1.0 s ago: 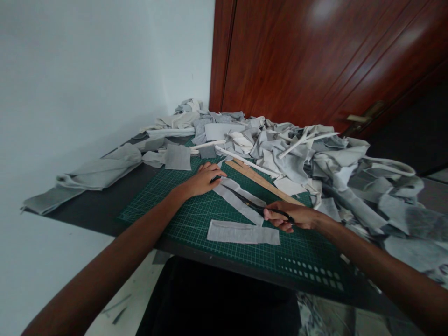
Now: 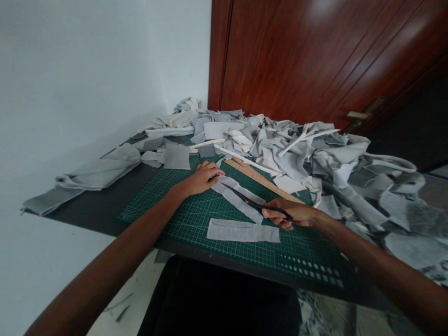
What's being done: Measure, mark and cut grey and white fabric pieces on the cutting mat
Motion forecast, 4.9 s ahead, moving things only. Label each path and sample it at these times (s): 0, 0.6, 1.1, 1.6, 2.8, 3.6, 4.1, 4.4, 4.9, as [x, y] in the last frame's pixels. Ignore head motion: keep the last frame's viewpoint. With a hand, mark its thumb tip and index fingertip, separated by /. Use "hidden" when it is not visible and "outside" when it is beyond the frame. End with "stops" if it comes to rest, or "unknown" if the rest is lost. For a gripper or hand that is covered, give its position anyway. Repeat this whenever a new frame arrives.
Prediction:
black scissors: [261, 206] [260, 207] [260, 207] [260, 207] [260, 208] [261, 207] [260, 207] [261, 205] [252, 201]
right hand: [261, 216]/[274, 215] [260, 215]/[272, 215] [260, 215]/[272, 215] [261, 215]/[273, 215] [260, 216]/[273, 216] [261, 220]/[271, 216] [260, 216]/[273, 215] [265, 206]/[269, 217] [255, 199]/[261, 212]

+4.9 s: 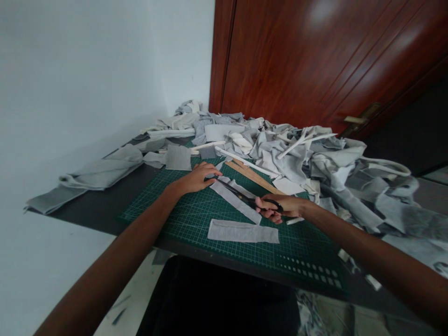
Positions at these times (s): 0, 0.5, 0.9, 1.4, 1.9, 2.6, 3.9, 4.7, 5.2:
black scissors: [252, 202] [251, 201] [250, 201] [250, 201] [250, 201] [249, 201] [294, 165] [291, 168] [291, 168]
grey fabric strip: [236, 202] [237, 202] [237, 202] [237, 202] [238, 203] [237, 202] [235, 203] [246, 204] [216, 177]
narrow grey fabric offcut: hidden hidden hidden hidden hidden hidden [245, 191] [248, 190] [216, 170]
left hand: [216, 180]/[221, 178] [212, 184]/[221, 174] [215, 183]/[221, 172] [216, 184]/[222, 172] [216, 184]/[222, 172] [216, 183]/[221, 177] [218, 180]/[224, 177] [238, 201]/[250, 196] [207, 172]/[210, 173]
right hand: [256, 200]/[261, 213] [253, 201]/[259, 212] [253, 203]/[260, 212] [252, 206]/[260, 211] [253, 209]/[265, 210] [251, 207]/[266, 209] [300, 179]/[299, 170] [275, 193]/[272, 187] [275, 193]/[272, 188]

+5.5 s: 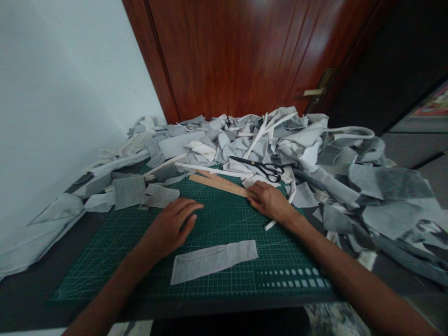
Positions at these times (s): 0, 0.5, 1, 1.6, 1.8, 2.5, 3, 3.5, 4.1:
wide grey fabric strip with seam: [214, 260] [197, 247] [130, 215] [138, 219] stops
wooden ruler: [226, 187] [220, 180] [244, 155] [242, 158] [238, 160] [245, 154] [261, 143] stops
pink tailor's chalk: hidden hidden [243, 191] [243, 191] [242, 190] [197, 184] [193, 182] stops
white fabric scrap: [237, 168] [237, 168] [237, 168] [237, 168] [237, 168] [237, 168] [237, 168] [240, 168] [222, 157]
left hand: [192, 216]/[201, 208] [202, 242]/[213, 236] [134, 217]/[155, 208] [232, 203]/[241, 196] [242, 194]/[246, 188] [198, 183]/[199, 177] [242, 195]/[248, 189] [253, 185]/[252, 189] [214, 136]/[211, 138]
right hand: [250, 198]/[247, 193] [250, 194]/[246, 185] [268, 176]/[263, 169] [267, 178]/[261, 171] [266, 178]/[259, 172] [271, 173]/[265, 168] [283, 167]/[278, 159] stops

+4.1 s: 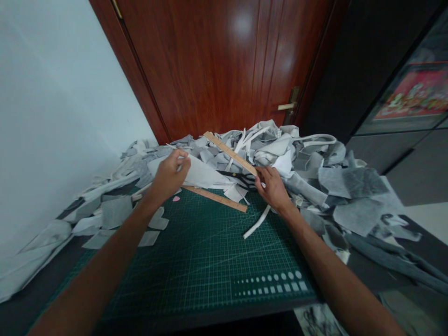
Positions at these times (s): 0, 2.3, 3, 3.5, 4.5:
wooden ruler: [234, 157] [209, 202] [232, 158] [223, 169] [197, 226]
pale grey fabric rectangle: [157, 165] [165, 160] [135, 156] [209, 254] [209, 254]
left hand: [187, 157]/[186, 159] [161, 162]/[155, 161] [131, 144]/[124, 143] [195, 239]/[198, 229] [233, 272]/[221, 242]
right hand: [255, 177]/[251, 169] [238, 205]/[230, 200] [254, 181]/[248, 175] [249, 186]/[244, 182] [230, 230]/[222, 225]

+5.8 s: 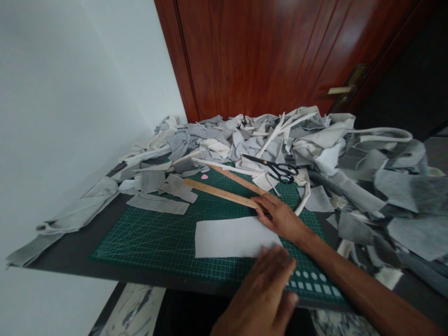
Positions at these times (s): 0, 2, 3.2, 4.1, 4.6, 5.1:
wooden ruler: [225, 195] [220, 196] [237, 231] [229, 231] [228, 232] [234, 231]
pink tailor's chalk: [204, 176] [204, 176] [204, 176] [204, 176] [205, 172] [256, 206]
left hand: [294, 297]/[298, 262] outside [202, 242]/[215, 229] [219, 259]/[223, 232] [218, 258]/[223, 233] [217, 255]/[225, 232]
right hand: [257, 211]/[249, 202] [261, 209]/[253, 200] [269, 236]/[261, 228] [205, 185]/[204, 180] [206, 174]/[207, 175] [254, 206]/[257, 210]

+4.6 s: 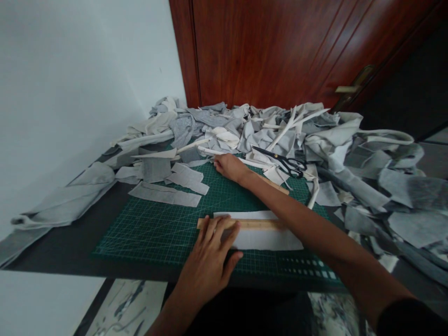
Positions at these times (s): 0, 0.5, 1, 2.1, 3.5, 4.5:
wooden ruler: [246, 224] [252, 223] [254, 225] [246, 233] stops
pink tailor's chalk: [215, 162] [276, 199] [286, 227] [285, 217] [253, 240] [265, 239]
left hand: [238, 250]/[242, 225] [236, 248]/[244, 224] [230, 248]/[240, 225] [234, 236]/[238, 232] [232, 238]/[248, 229] [235, 248]/[256, 233]
right hand: [215, 164]/[215, 166] [275, 199]/[274, 203] [287, 229]/[284, 230] [284, 219]/[280, 219] [252, 243]/[249, 242] [266, 242]/[262, 244]

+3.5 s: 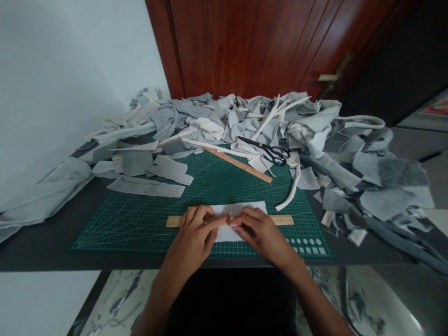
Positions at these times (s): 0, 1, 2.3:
pink tailor's chalk: [234, 226] [247, 224] [262, 224]
left hand: [215, 226]/[230, 216] [217, 235]/[237, 218] [218, 237]/[235, 222]
right hand: [233, 228]/[231, 228] [247, 227]/[243, 228] [260, 226]/[260, 227]

